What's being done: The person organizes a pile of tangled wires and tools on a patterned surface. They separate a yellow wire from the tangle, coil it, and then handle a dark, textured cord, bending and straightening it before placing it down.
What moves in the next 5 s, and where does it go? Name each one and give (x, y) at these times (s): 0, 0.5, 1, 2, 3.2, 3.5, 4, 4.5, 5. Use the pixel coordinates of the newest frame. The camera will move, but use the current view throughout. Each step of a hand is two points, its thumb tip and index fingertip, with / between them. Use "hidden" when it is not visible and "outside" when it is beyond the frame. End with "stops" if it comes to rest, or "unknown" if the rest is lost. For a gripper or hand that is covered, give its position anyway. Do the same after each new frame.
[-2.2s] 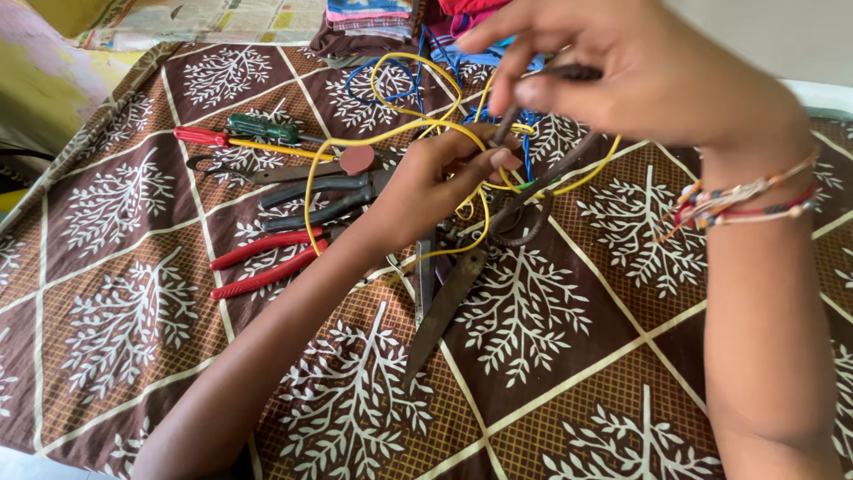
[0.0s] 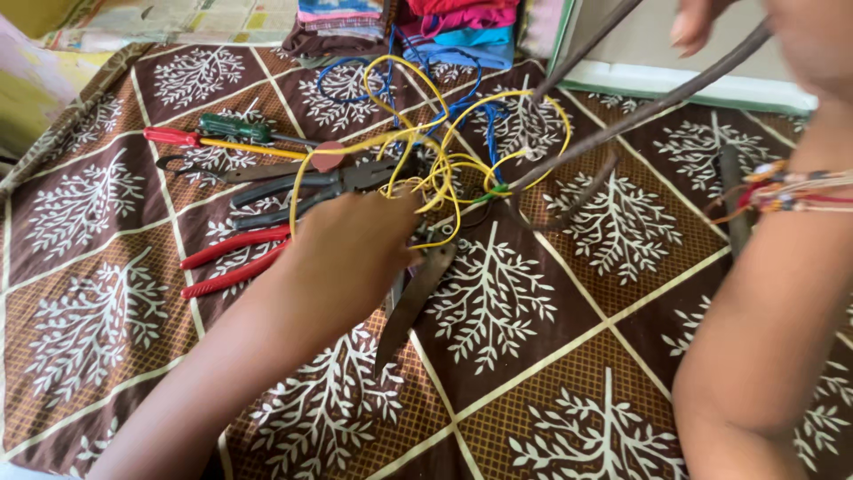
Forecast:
dark S-shaped metal rod: hidden (687, 176) (598, 276) (615, 251) (613, 255) (617, 245) (614, 230) stops
left hand: (412, 258)/(411, 211) (568, 221)/(559, 184) (549, 207)/(554, 223) (533, 201)/(542, 227) (520, 183)/(541, 227) (518, 177)/(542, 216) (526, 185)/(540, 218) (522, 182)/(536, 213) (501, 173)/(529, 208)

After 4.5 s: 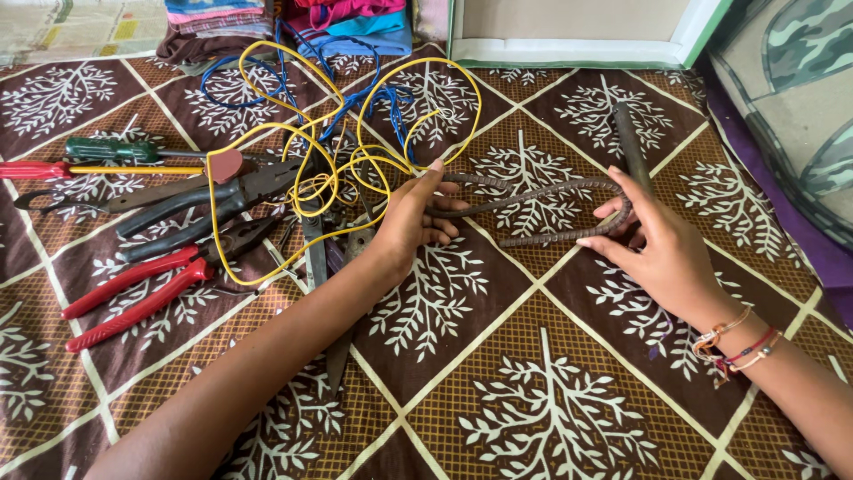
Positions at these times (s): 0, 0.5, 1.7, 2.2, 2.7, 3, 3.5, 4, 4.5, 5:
dark S-shaped metal rod: (522, 196) (521, 197) (519, 201) (518, 199) (518, 200) (517, 200) (519, 201) (522, 209) (519, 221) (517, 221)
left hand: (430, 160)/(452, 190) (408, 154)/(446, 187) (418, 160)/(444, 189) (418, 159)/(444, 189) (419, 157)/(443, 189) (417, 156)/(446, 190) (413, 155)/(446, 191) (419, 175)/(438, 188) stops
right hand: (589, 246)/(613, 169) (585, 253)/(605, 175) (582, 256)/(598, 182) (583, 255)/(598, 183) (580, 259)/(595, 186) (580, 257)/(598, 182) (583, 255)/(603, 182) (588, 256)/(607, 195) (583, 261)/(589, 218) (586, 259)/(587, 220)

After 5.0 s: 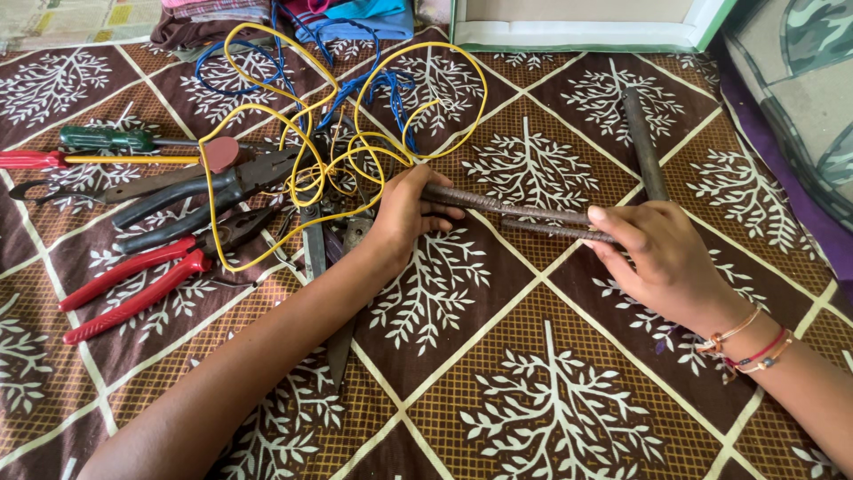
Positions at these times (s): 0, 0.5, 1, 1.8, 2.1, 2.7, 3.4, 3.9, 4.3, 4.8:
left hand: (427, 169)/(444, 184) (431, 172)/(445, 182) (435, 164)/(450, 177) (436, 171)/(446, 172) (436, 168)/(442, 170) (438, 169)/(441, 173) (409, 145)/(444, 183) (409, 145)/(446, 186) (415, 145)/(446, 186) (417, 146)/(443, 185)
right hand: (593, 249)/(594, 209) (592, 246)/(599, 203) (603, 225)/(613, 182) (610, 244)/(610, 188) (600, 237)/(612, 180) (587, 242)/(588, 196) (589, 249)/(594, 227) (586, 259)/(585, 222) (584, 262)/(580, 224) (583, 266)/(581, 207)

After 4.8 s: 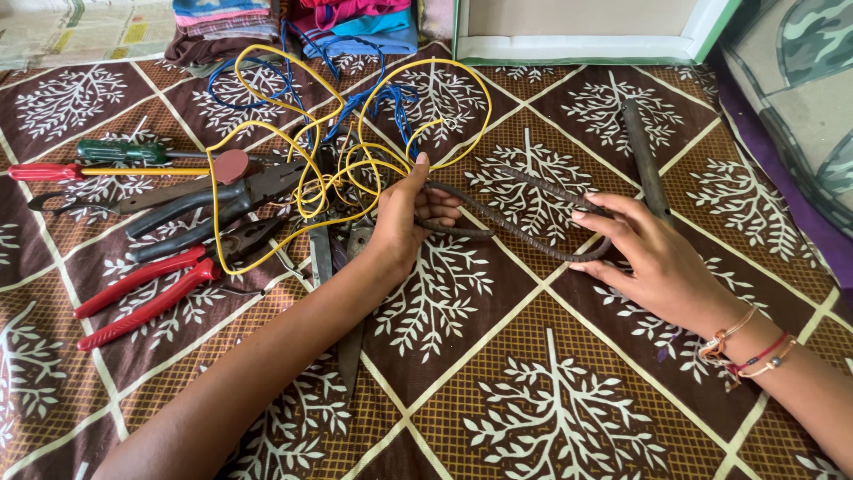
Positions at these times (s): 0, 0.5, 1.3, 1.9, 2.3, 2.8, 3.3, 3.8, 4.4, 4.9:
dark S-shaped metal rod: (513, 228) (514, 229) (512, 231) (510, 231) (511, 232) (510, 230) (530, 205) (531, 210) (536, 207) (538, 214)
left hand: (419, 156)/(444, 194) (438, 172)/(442, 192) (436, 177)/(443, 192) (437, 178)/(444, 191) (436, 178)/(443, 192) (417, 164)/(442, 176) (424, 156)/(462, 202) (439, 164)/(462, 206) (428, 157)/(451, 198) (429, 159)/(448, 201)
right hand: (583, 273)/(581, 214) (582, 271)/(572, 223) (582, 277)/(574, 250) (582, 277)/(584, 251) (581, 278)/(582, 253) (578, 280)/(574, 243) (629, 209)/(599, 215) (625, 202)/(593, 211) (633, 206)/(608, 186) (625, 223)/(620, 197)

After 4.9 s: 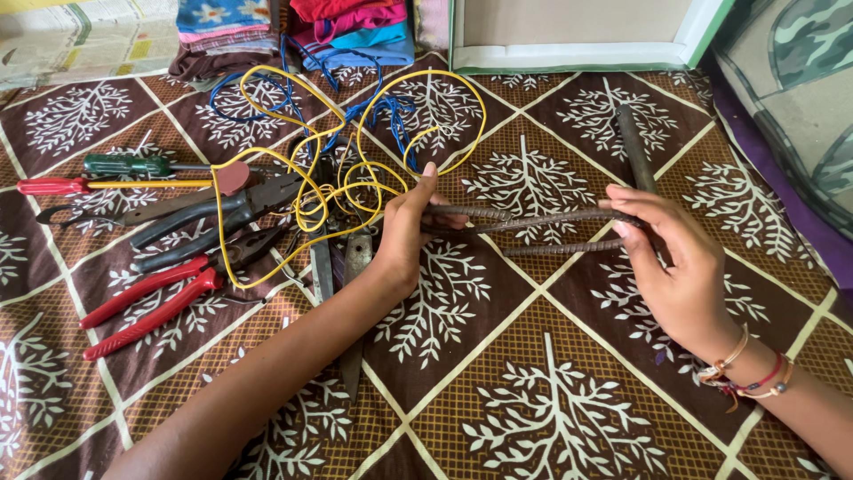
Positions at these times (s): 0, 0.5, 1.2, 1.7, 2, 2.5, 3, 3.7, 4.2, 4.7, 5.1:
dark S-shaped metal rod: (533, 221) (535, 222) (528, 211) (525, 207) (526, 207) (518, 204) (514, 213) (521, 242) (514, 245) (579, 183) (573, 190)
left hand: (425, 169)/(445, 210) (439, 179)/(449, 214) (440, 183)/(447, 206) (440, 183)/(447, 205) (436, 185)/(446, 207) (412, 172)/(447, 199) (402, 165)/(446, 191) (409, 168)/(443, 177) (419, 171)/(446, 188) (504, 262)/(518, 230) (533, 190)/(531, 174)
right hand: (619, 228)/(614, 203) (617, 227)/(619, 208) (635, 204)/(612, 196) (630, 210)/(605, 195) (627, 214)/(602, 196) (631, 216)/(603, 200) (630, 222)/(604, 188) (605, 248)/(589, 210) (581, 279)/(576, 254) (604, 215)/(626, 210) (586, 226)/(616, 223)

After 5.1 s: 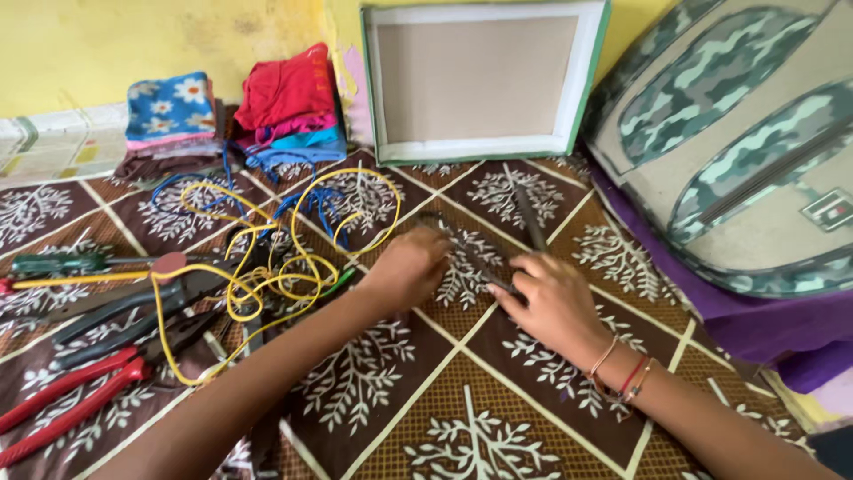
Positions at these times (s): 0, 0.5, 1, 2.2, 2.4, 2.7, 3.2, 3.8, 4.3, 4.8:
dark S-shaped metal rod: (480, 264) (477, 258) (487, 247) stops
left hand: (447, 267)/(444, 254) (461, 234)/(449, 180) (478, 228)/(460, 176) (476, 206)/(475, 193) (474, 207)/(475, 199) (477, 207)/(479, 188) (480, 208)/(478, 190) (479, 208)/(477, 190) (478, 209)/(476, 194) (478, 208)/(476, 199)
right hand: (494, 294)/(519, 289) (486, 300)/(507, 278) (515, 305)/(525, 235) (510, 300)/(519, 268) (517, 300)/(535, 277) (532, 306)/(528, 256) (544, 300)/(534, 240) (540, 296)/(530, 241) (545, 294)/(532, 238) (537, 305)/(520, 261)

